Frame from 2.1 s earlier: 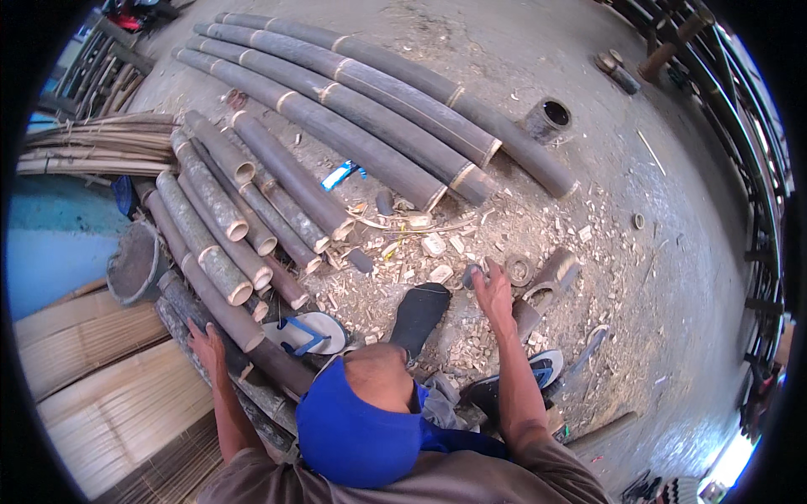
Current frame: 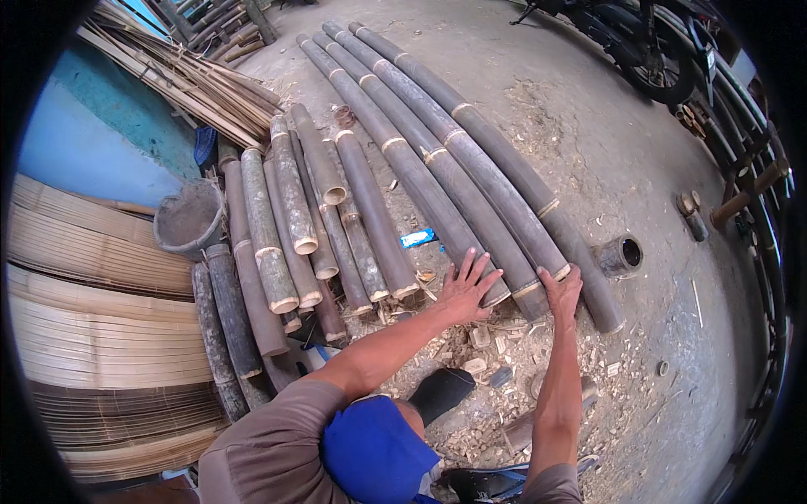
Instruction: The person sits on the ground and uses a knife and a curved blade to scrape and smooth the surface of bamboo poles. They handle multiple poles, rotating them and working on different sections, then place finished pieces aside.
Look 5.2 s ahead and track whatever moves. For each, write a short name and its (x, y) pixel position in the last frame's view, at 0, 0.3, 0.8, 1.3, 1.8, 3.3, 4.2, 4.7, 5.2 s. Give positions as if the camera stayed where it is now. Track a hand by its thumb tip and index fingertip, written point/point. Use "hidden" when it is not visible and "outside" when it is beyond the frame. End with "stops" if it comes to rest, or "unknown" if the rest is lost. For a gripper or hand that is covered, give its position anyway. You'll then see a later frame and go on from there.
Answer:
long bamboo pole with pale streaks: (451, 135) (452, 131) (449, 136) (449, 135) (447, 130) (535, 389) (511, 334) (536, 370) (535, 369)
long grey bamboo pole: (397, 149) (398, 146) (387, 152) (389, 150) (392, 152) (453, 182) stops
machete with black handle: hidden hidden hidden hidden hidden (533, 491) (547, 479) (541, 496) outside
left hand: (486, 315)/(500, 270) (485, 311)/(499, 267) (472, 316)/(479, 280) (472, 317)/(482, 278) (478, 315)/(484, 275) (507, 345)/(504, 349) (464, 292)/(499, 273) (518, 383)/(552, 361) (518, 389)/(544, 363)
right hand: (543, 269)/(569, 262) (541, 268)/(569, 256) (529, 273)/(560, 259) (523, 262)/(550, 247) (530, 254)/(551, 250) (578, 489)/(608, 475) (523, 475)/(532, 482) (525, 498)/(525, 502) outside

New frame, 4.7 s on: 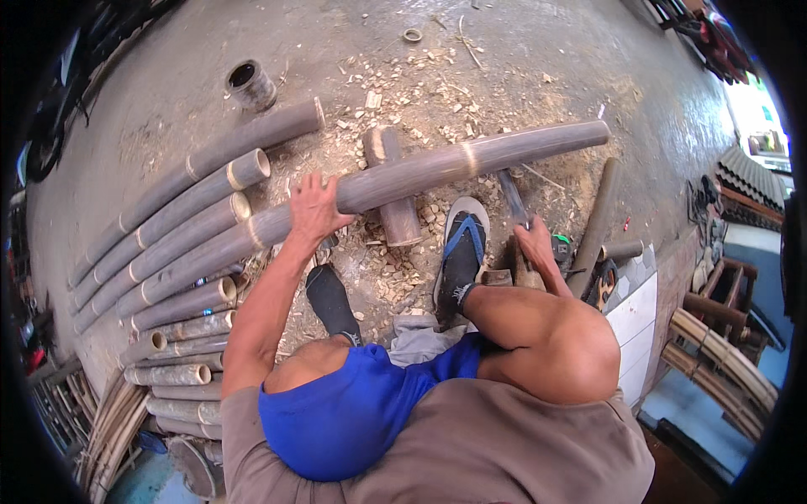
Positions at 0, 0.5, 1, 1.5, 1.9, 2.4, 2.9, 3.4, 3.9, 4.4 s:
machete with black handle: (517, 208) (622, 219) (482, 181) (463, 184) (456, 188) (438, 191) (441, 193) (437, 186) (440, 188) (444, 186)
left hand: (347, 220)/(332, 179) (348, 223)/(336, 186) (361, 226)/(351, 183) (355, 225)/(349, 180) stops
right hand: (516, 225)/(525, 223) (619, 253)/(618, 255) (478, 207)/(474, 209) (460, 189)/(453, 195) (447, 195)/(438, 201) (431, 198)/(418, 211) (435, 196)/(415, 209) (424, 191)/(411, 208) (431, 186)/(414, 206) (433, 190)/(416, 208)

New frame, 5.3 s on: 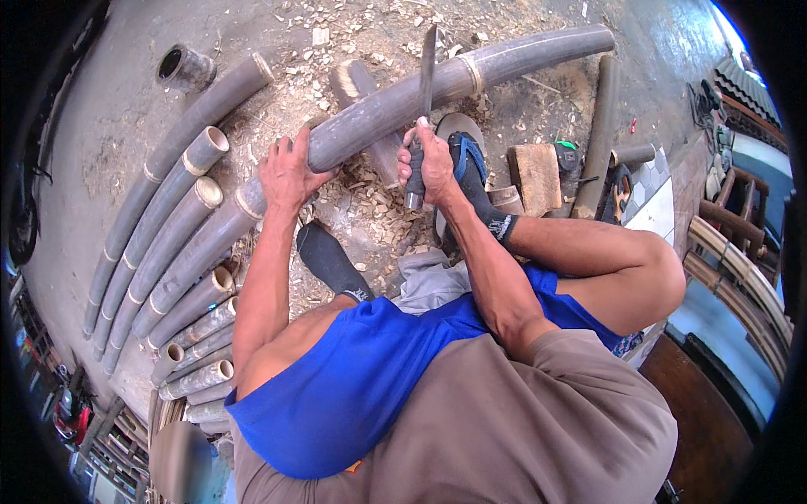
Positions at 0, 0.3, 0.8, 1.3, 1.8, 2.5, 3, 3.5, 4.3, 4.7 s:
machete with black handle: (424, 113) (439, 106) (421, 96) (420, 90) (407, 89) (424, 79) (413, 91) (445, 70) (416, 89) (412, 94)
right hand: (423, 120)/(408, 143) (431, 120)/(423, 139) (428, 112)/(443, 124) (428, 107)/(444, 121) (421, 107)/(439, 120) (432, 94)/(450, 108) (425, 108)/(441, 120) (445, 96)/(454, 105) (426, 112)/(443, 123) (426, 111)/(442, 120)

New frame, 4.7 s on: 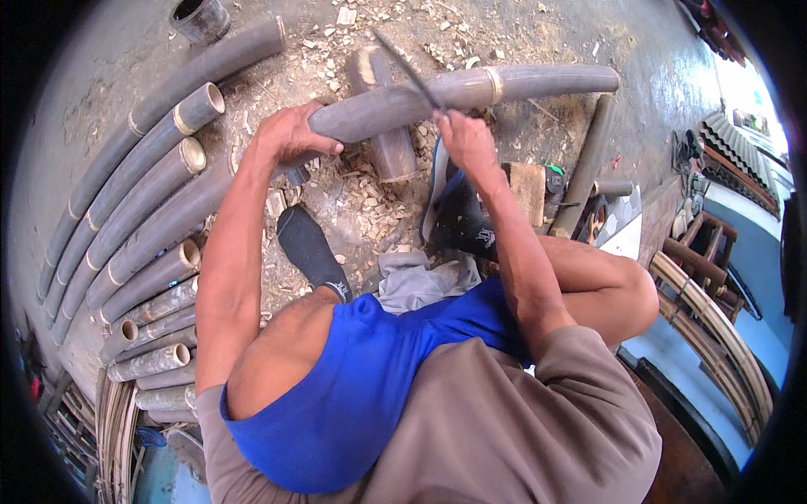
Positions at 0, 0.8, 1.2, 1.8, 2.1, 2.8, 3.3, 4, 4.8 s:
machete with black handle: (426, 94) (437, 86) (428, 93) (437, 74) (440, 72) (400, 97) (399, 98) (421, 73) (422, 83)
right hand: (438, 113)/(448, 125) (455, 105)/(472, 113) (444, 104)/(464, 113) (451, 91)/(465, 105) (449, 94)/(463, 107) (417, 118)/(436, 124) (422, 114)/(442, 119) (432, 99)/(453, 108) (442, 100)/(466, 107)

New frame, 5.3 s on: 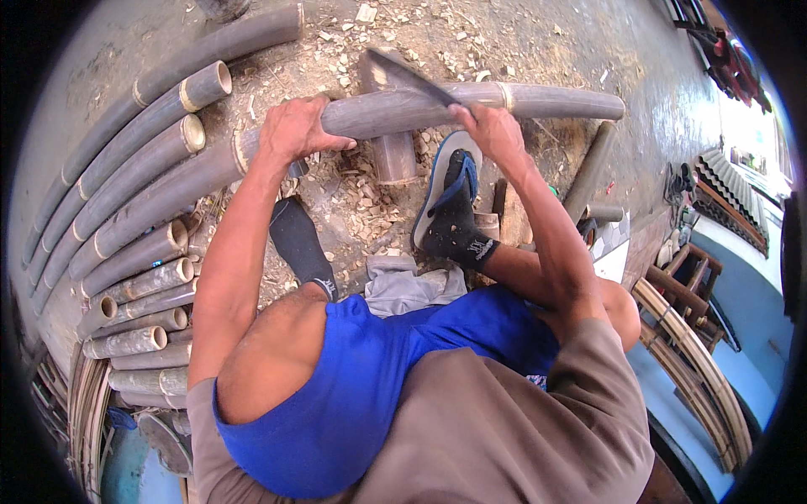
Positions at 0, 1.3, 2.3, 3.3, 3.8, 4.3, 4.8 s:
machete with black handle: (436, 93) (426, 99) (447, 89) (443, 90) (534, 137) (511, 127) (415, 102)
left hand: (350, 147)/(323, 110) (348, 148)/(333, 108) (350, 143)/(337, 102) (347, 145)/(334, 102) (403, 127)/(381, 86) (407, 102)/(389, 87) (408, 113)/(382, 92)
right hand: (453, 109)/(471, 118) (433, 124)/(446, 142) (453, 110)/(467, 127) (453, 111)/(467, 127) (533, 138)/(515, 143) (506, 132)/(492, 143) (428, 127)/(438, 140)

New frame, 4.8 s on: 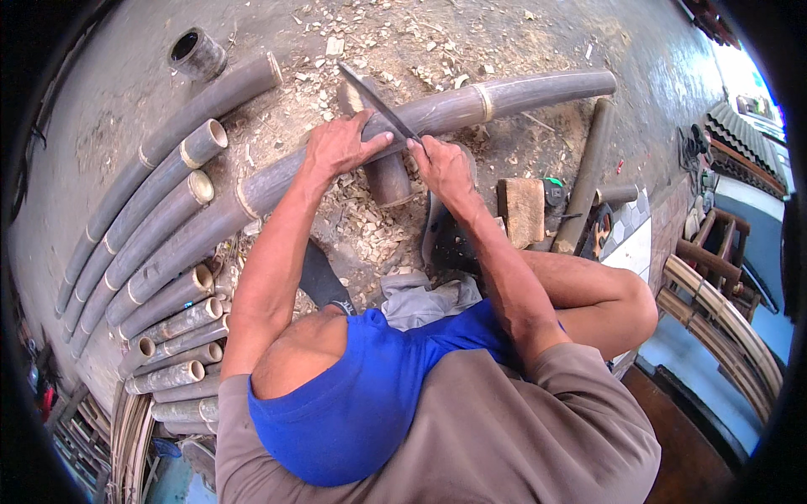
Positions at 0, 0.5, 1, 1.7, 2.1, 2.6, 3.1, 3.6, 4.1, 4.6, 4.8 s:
long bamboo pole with pale streaks: (315, 157) (316, 157) (371, 155) (571, 201) (627, 256) (645, 322) (640, 360) stops
machete with black handle: (397, 122) (429, 91) (567, 166) (544, 222) (555, 318) (537, 335) stops
curved knife with long wooden handle: hidden hidden hidden (503, 422) (503, 422) (503, 422) (513, 413) (645, 282) (577, 58) (416, 1) outside
short hooked knife with wooden handle: hidden hidden hidden hidden (493, 428) (493, 428) (493, 428) (493, 428) (493, 428) (461, 407) (468, 391)
thin chisel with wooden handle: hidden hidden hidden hidden (483, 425) (483, 425) (483, 425) (483, 425) (475, 414) (468, 404) (485, 385)
left hand: (389, 136)/(364, 120) (391, 138)/(361, 117) (324, 175)/(314, 127) (274, 186)/(259, 139) (266, 177)/(252, 136) (279, 100)/(269, 78) (290, 58)/(286, 45) (634, 289)/(667, 240) (590, 73)/(576, 30) (416, 4)/outside outside
right hand: (411, 145)/(425, 155) (438, 110)/(449, 120) (563, 187)/(569, 191) (535, 234)/(533, 238) (546, 321)/(537, 325) (530, 360)/(528, 364) (496, 404)/(507, 405) (641, 272)/(661, 265) (513, 391)/(508, 400) (483, 397)/(473, 405) (485, 378)/(492, 387)

